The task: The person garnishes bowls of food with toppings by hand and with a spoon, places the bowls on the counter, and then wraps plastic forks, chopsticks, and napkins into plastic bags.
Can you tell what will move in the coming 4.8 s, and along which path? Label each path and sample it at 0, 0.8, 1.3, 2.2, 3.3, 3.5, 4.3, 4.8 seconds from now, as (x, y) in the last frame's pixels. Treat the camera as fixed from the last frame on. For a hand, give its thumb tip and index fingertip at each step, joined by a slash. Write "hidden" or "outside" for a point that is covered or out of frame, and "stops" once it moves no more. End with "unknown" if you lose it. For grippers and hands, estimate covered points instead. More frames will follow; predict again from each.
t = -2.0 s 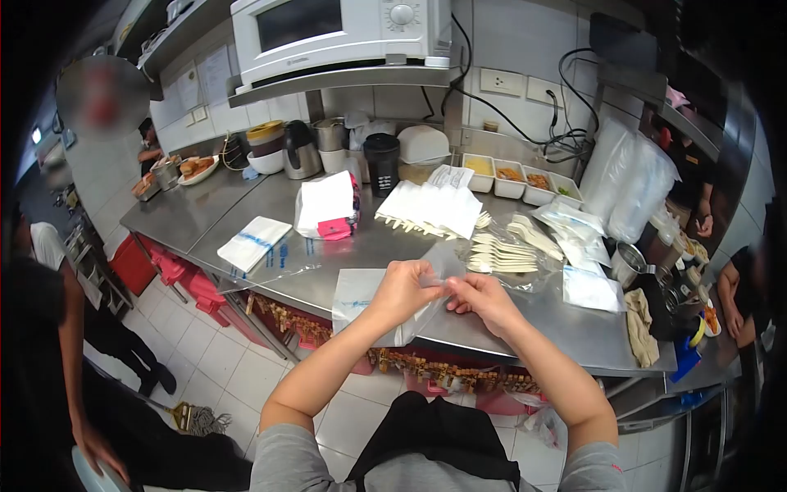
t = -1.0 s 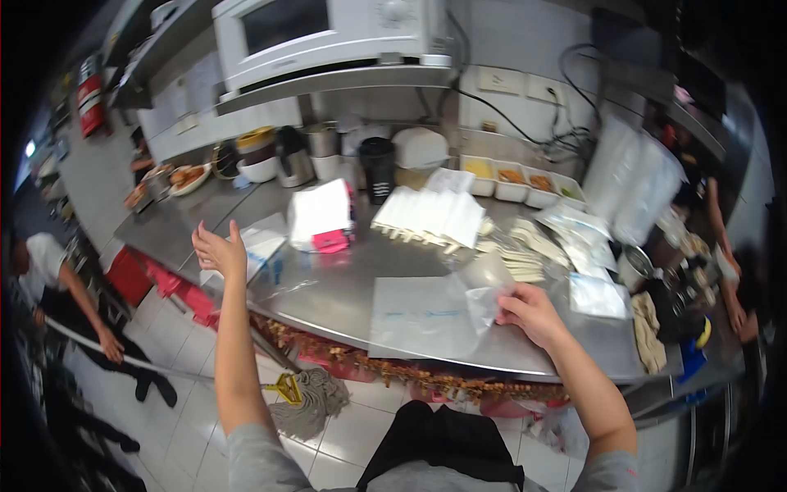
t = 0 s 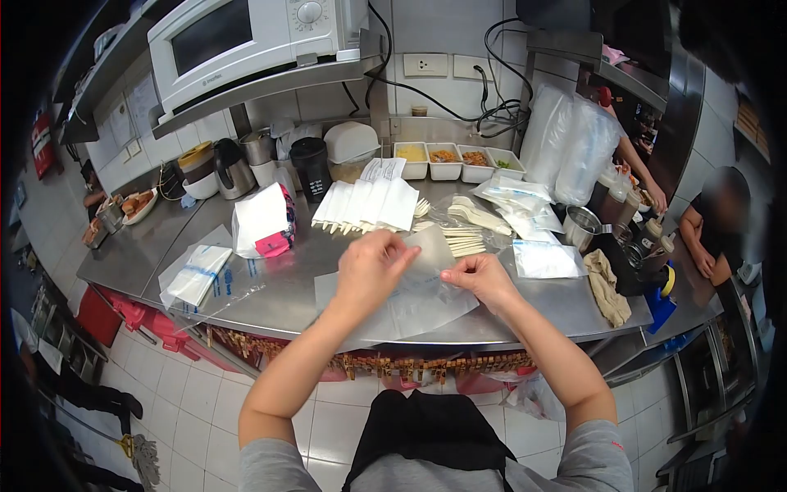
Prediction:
clear plastic bag: (400, 295) (282, 245) (306, 279) stops
napkin-wrapped cutlery bundle: (401, 208) (401, 208) (400, 205) (388, 179) (408, 195) (407, 191) (421, 200) (425, 210)
left hand: (419, 255)/(405, 249) (312, 198)/(304, 201) (392, 210)/(376, 204) (405, 190)/(402, 182) (403, 187)/(418, 186) (404, 184)/(414, 182) (400, 180)/(404, 174) (399, 190)/(415, 193)
right hand: (442, 276)/(450, 280) (415, 214)/(419, 209) (414, 222)/(416, 209) (420, 188)/(421, 185) (415, 209)/(420, 196) (414, 206)/(422, 194) (425, 198)/(434, 191) (429, 203)/(438, 195)

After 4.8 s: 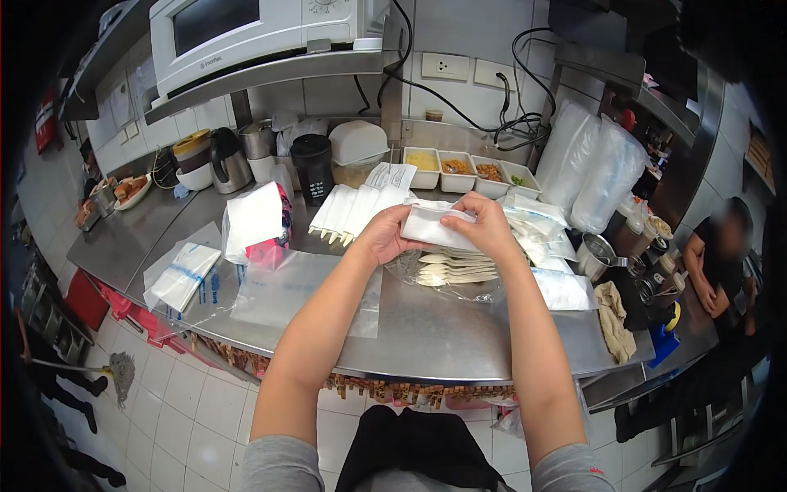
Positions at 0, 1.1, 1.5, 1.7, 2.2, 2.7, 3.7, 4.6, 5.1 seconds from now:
napkin-wrapped cutlery bundle: (438, 229) (446, 230) (445, 230) (444, 230) (435, 241) (420, 241) stops
left hand: (410, 203)/(427, 208) (434, 216)/(428, 187) (430, 213)/(430, 205) (428, 212)/(428, 202) (415, 201)/(412, 183) (543, 271)/(550, 272) (660, 445)/(682, 434) unknown
right hand: (444, 222)/(453, 214) (448, 226)/(459, 219) (445, 226)/(461, 221) (446, 227)/(460, 218) (443, 247)/(436, 238) (430, 246)/(426, 236) (425, 244)/(420, 236) unknown

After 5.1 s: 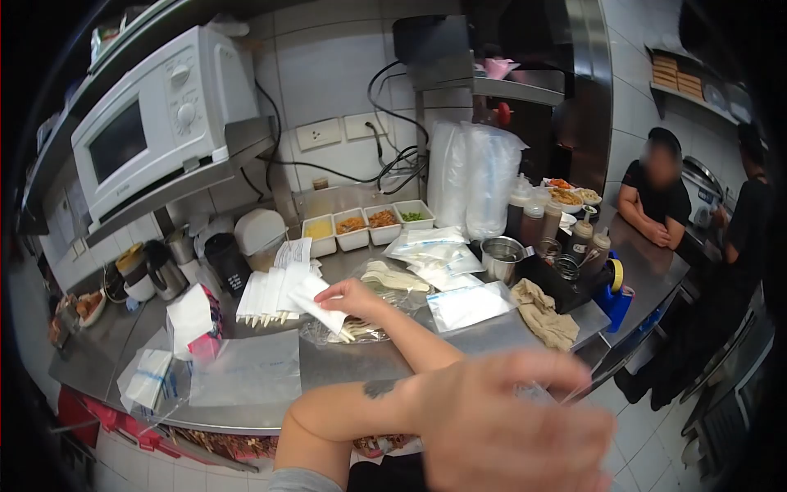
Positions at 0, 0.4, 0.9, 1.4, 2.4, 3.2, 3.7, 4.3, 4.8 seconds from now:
clear plastic bag: (246, 368) (246, 368) (246, 368) (236, 372) (235, 373) (234, 374) (260, 355) (310, 337) (316, 361)
napkin-wrapped cutlery bundle: (318, 304) (321, 302) (321, 304) (311, 318) (288, 329) (294, 340) (272, 350) (282, 368) (275, 393)
left hand: (571, 443)/(596, 429) (548, 340)/(549, 332) (485, 324)/(470, 303) (278, 356)/(267, 366) (276, 353)/(272, 357) (273, 368)/(265, 350) (306, 368)/(303, 320) (246, 344)/(236, 332) (235, 359)/(257, 352)
right hand: (322, 308)/(317, 301) (323, 307)/(318, 301) (324, 305)/(318, 298) (313, 317)/(307, 312) (294, 333)/(288, 324) (300, 344)/(291, 333) (290, 351)/(276, 342) (303, 368)/(273, 358) (293, 393)/(276, 391)

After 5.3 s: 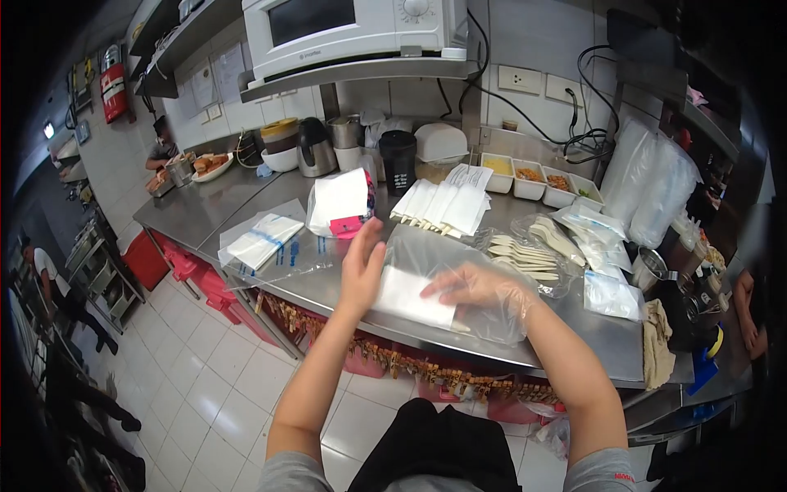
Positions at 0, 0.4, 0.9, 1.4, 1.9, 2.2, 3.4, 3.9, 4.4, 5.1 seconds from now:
clear plastic bag: (453, 283) (458, 290) (432, 303) (432, 297) (409, 263) (387, 281) (388, 290) (383, 283) (395, 283) (407, 282)
napkin-wrapped cutlery bundle: (414, 299) (421, 302) (396, 310) (401, 306) (379, 277) (370, 288) (362, 285) (370, 282) (369, 282) (386, 284)
left hand: (384, 246)/(385, 225) (449, 285)/(434, 250) (451, 302)/(446, 259) (433, 274)/(426, 257) (415, 237)/(400, 210) (385, 277)/(374, 255) (326, 306)/(331, 302) (328, 270)/(327, 274) (376, 276)/(379, 256) (390, 278)/(386, 265)
right hand: (443, 304)/(427, 296) (464, 298)/(463, 266) (461, 276)/(467, 242) (455, 289)/(465, 254) (453, 247)/(454, 228) (430, 272)/(425, 259) (432, 324)/(433, 317) (434, 264)/(445, 267) (436, 264)/(446, 265) (437, 285)/(464, 257)

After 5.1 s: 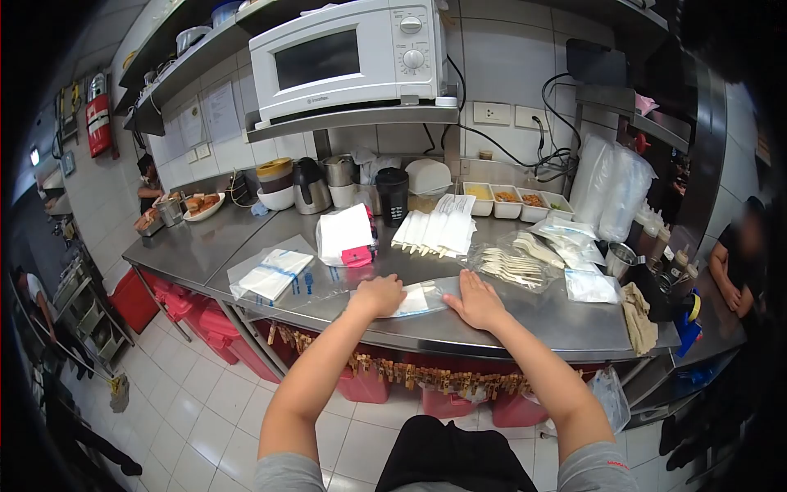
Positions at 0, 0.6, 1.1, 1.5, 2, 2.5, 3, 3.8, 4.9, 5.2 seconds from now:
clear plastic bag: (418, 298) (426, 337) (435, 404) (442, 414) (435, 412) (442, 436) (451, 427) (469, 417) (499, 276) (497, 275)
napkin-wrapped cutlery bundle: (400, 301) (411, 368) (436, 433) (447, 441) (439, 438) (442, 438) (453, 435) (470, 420) (497, 277) (496, 276)
left hand: (403, 295)/(396, 286) (417, 351)/(408, 350) (431, 419)/(440, 407) (394, 369)/(398, 352) (420, 399)/(427, 399) (417, 403)/(424, 398) (420, 405)/(430, 404) (441, 423)/(454, 403) (475, 294)/(469, 275) (472, 295)/(466, 274)
right hand: (445, 296)/(463, 271) (450, 388)/(438, 375) (434, 429)/(425, 417) (442, 436)/(433, 428) (454, 403)/(456, 391) (458, 401)/(450, 403) (460, 405)/(455, 401) (477, 410)/(472, 371) (702, 316)/(700, 318) (696, 327)/(693, 334)

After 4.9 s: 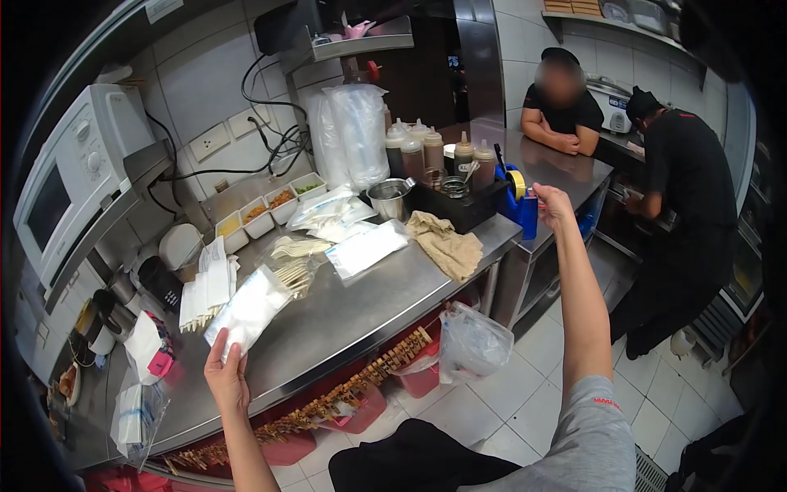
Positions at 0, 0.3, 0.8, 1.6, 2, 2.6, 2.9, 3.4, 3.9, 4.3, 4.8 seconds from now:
clear plastic bag: (250, 311) (251, 310) (240, 323) (204, 381) (205, 386) (257, 429) (256, 432) (252, 434) (263, 436) (259, 431) (281, 327)
napkin-wrapped cutlery bundle: (250, 314) (251, 312) (243, 324) (208, 383) (209, 390) (258, 431) (258, 434) (254, 436) (264, 438) (262, 431) (284, 327)
piece of clear tape: (529, 192) (535, 199) (486, 262) (230, 395) hidden hidden hidden hidden hidden hidden hidden
left hand: (236, 345)/(225, 329) (237, 346)/(224, 329) (237, 356)/(221, 341) (217, 420)/(196, 408) (225, 431)/(191, 420) (246, 420)/(238, 417) (241, 419)/(239, 417) (236, 421)/(232, 422) (242, 425)/(235, 427) (233, 424)/(232, 426) unknown
right hand: (531, 186)/(531, 189) (529, 202)/(531, 210) (490, 256)/(486, 260) (227, 393)/(234, 370) (231, 398)/(231, 397) (259, 411)/(258, 403) (255, 413)/(260, 405) (249, 415)/(245, 410) (259, 418)/(262, 408) (285, 410)/(276, 391) (306, 328)/(303, 320)

